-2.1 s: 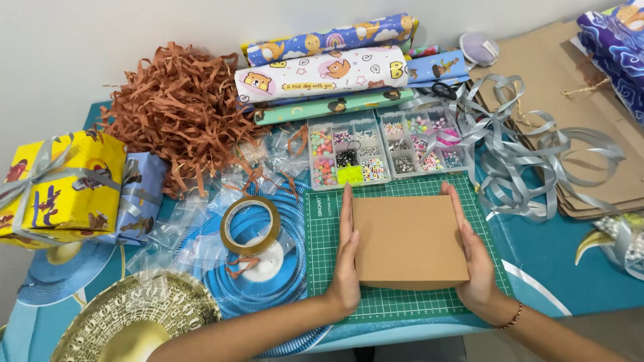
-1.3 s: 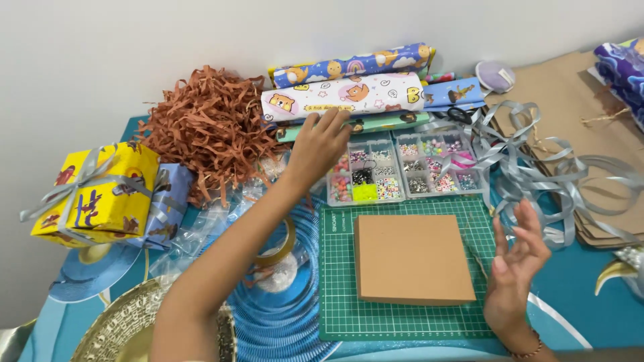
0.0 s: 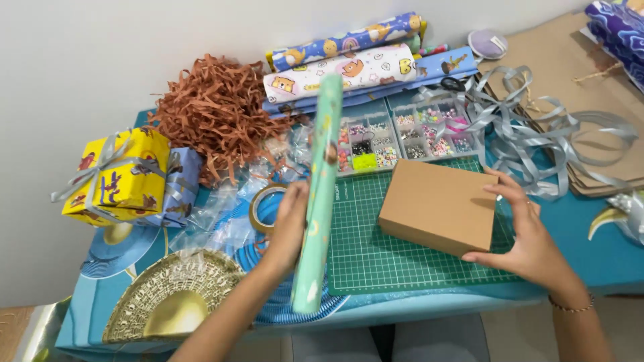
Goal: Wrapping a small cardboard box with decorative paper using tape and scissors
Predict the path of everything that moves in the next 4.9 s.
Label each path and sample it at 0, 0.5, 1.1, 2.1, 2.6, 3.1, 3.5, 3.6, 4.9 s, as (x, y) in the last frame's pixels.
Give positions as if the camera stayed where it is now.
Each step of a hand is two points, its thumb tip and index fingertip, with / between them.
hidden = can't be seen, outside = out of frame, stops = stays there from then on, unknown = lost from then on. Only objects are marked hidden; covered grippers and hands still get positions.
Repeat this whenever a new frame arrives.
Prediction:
mint green cartoon wrapping paper: (320, 196) (337, 256) (327, 251) (346, 262) (313, 273) (299, 273) (289, 274) (284, 276) (297, 273)
left hand: (306, 186)/(316, 197) (343, 259)/(316, 233) (316, 260)/(312, 237) (308, 274)/(295, 246) (253, 306)/(223, 264) (221, 309)/(195, 268) (194, 311)/(169, 272) (188, 311)/(167, 270) (369, 291)/(346, 247)
right hand: (466, 258)/(482, 190) (493, 222)/(492, 210) (516, 196)/(516, 201) (382, 304)/(368, 279) (396, 331)/(388, 315) (397, 323)/(402, 308) (402, 319)/(403, 298) (407, 319)/(385, 300) (431, 338)/(420, 320)

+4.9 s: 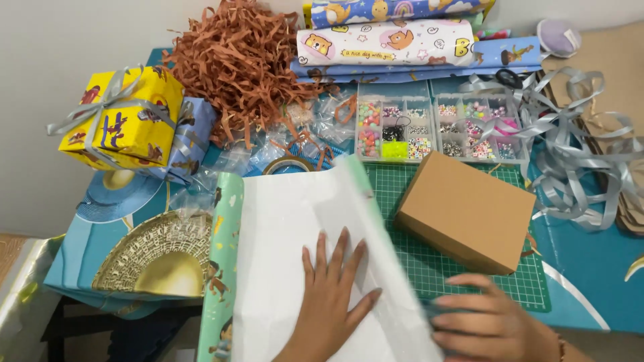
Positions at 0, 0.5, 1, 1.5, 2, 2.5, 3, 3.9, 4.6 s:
small brown cardboard box: (466, 211) (465, 214) (454, 224) (443, 234) (432, 245) (408, 251) (402, 256) hidden hidden
mint green cartoon wrapping paper: (307, 261) (293, 260) (400, 250) (398, 245) (399, 260) (379, 256) (380, 255) (419, 259) (426, 247)
left hand: (379, 291)/(363, 242) (383, 301)/(389, 250) (453, 277)/(483, 242) (480, 270)/(469, 209) (328, 264)/(315, 224) (261, 256)/(255, 218) (248, 239)/(249, 246) (461, 256)/(437, 270) (425, 281)/(456, 256)
right hand: (441, 357)/(434, 337) (476, 270)/(488, 225) unknown

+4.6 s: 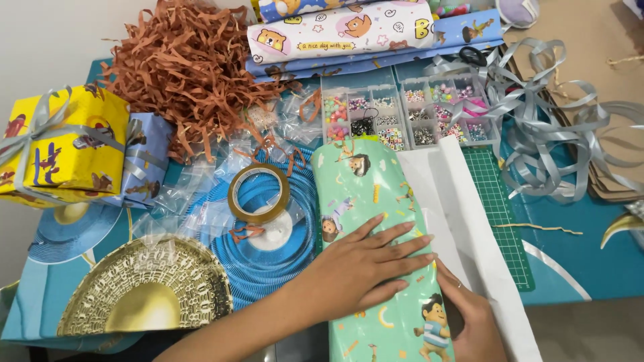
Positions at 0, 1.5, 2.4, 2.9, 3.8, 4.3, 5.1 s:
mint green cartoon wrapping paper: (402, 249) (396, 250) (391, 257) (375, 263) (372, 261) (377, 256) (378, 238)
left hand: (403, 287)/(432, 258) (427, 291)/(439, 255) (424, 282)/(425, 258) (383, 224)/(359, 245) (371, 252)/(315, 195) (367, 248)/(318, 194) (365, 249)/(328, 192)
right hand: (410, 326)/(429, 259) (472, 280)/(492, 294) (440, 280)/(452, 292) (390, 289)/(381, 277) (377, 287)/(387, 231) (414, 168)/(388, 131) (419, 176)/(414, 167)

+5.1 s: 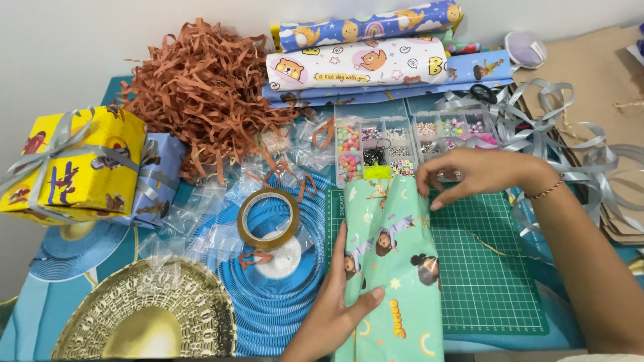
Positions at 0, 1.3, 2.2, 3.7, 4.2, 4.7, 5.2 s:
mint green cartoon wrapping paper: (392, 274) (391, 279) (391, 312) (397, 304) (396, 294) (393, 301) (389, 327)
left hand: (382, 287)/(343, 224) (374, 278)/(332, 227) (362, 276)/(333, 226) (355, 177)/(350, 172) (355, 194)/(358, 191) (346, 248)/(348, 220) (351, 352)/(377, 350)
right hand: (433, 211)/(427, 201) (494, 188)/(477, 150) (374, 351)/(365, 284) outside/(356, 294) outside/(356, 296) outside/(354, 296) (395, 351)/(369, 292)

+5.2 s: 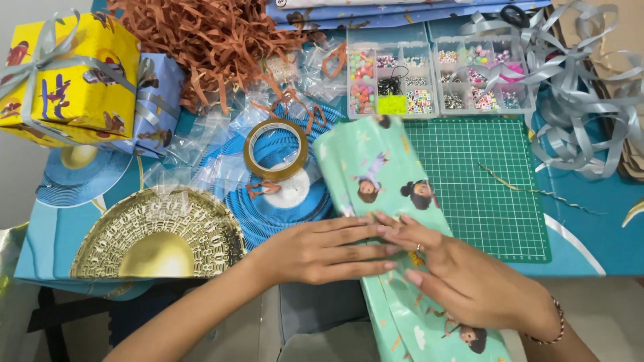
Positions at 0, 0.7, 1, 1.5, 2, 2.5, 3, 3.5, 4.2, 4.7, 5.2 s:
mint green cartoon wrapping paper: (402, 246) (406, 235) (409, 237) (413, 248) (413, 236) (418, 231) (406, 235) (424, 220) (414, 235) (409, 233) (409, 239)
left hand: (363, 268)/(390, 265) (363, 273)/(388, 269) (365, 269)/(390, 265) (363, 273)/(390, 267) (371, 244)/(401, 237) (313, 194)/(344, 200) (393, 274)/(412, 262) (396, 266)/(416, 249) (261, 206)/(276, 167) (281, 181)/(302, 181) (268, 193)/(290, 180)
right hand: (407, 268)/(382, 216) (435, 193)/(419, 149) (440, 190)/(412, 151) (452, 215)/(428, 168) (534, 337)/(517, 325) outside (566, 317)/(560, 285) (456, 278)/(428, 250) (439, 281)/(415, 264) (435, 286)/(411, 265) (442, 284)/(417, 266)

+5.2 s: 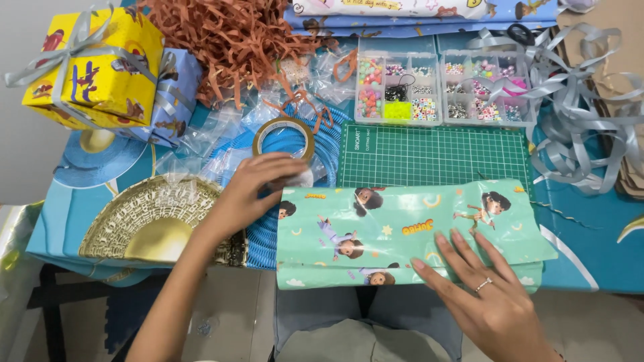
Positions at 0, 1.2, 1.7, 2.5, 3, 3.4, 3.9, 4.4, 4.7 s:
mint green cartoon wrapping paper: (413, 236) (433, 212) (408, 216) (424, 214) (432, 213) (433, 216) (432, 211) (444, 212) (453, 207)
black-handled scissors: (518, 36) (518, 36) (518, 36) outside outside outside outside (620, 289) (479, 258)
left hand: (278, 186)/(301, 174) (414, 257)/(432, 234) (406, 250)/(408, 245) (415, 262)/(423, 240) (423, 247)/(438, 232) (410, 247)/(436, 234) (410, 244)/(435, 232) (430, 248)/(448, 227) (430, 247)/(442, 242)
right hand: (443, 282)/(419, 262) (440, 258)/(447, 230) (567, 149)/(540, 148) outside unknown

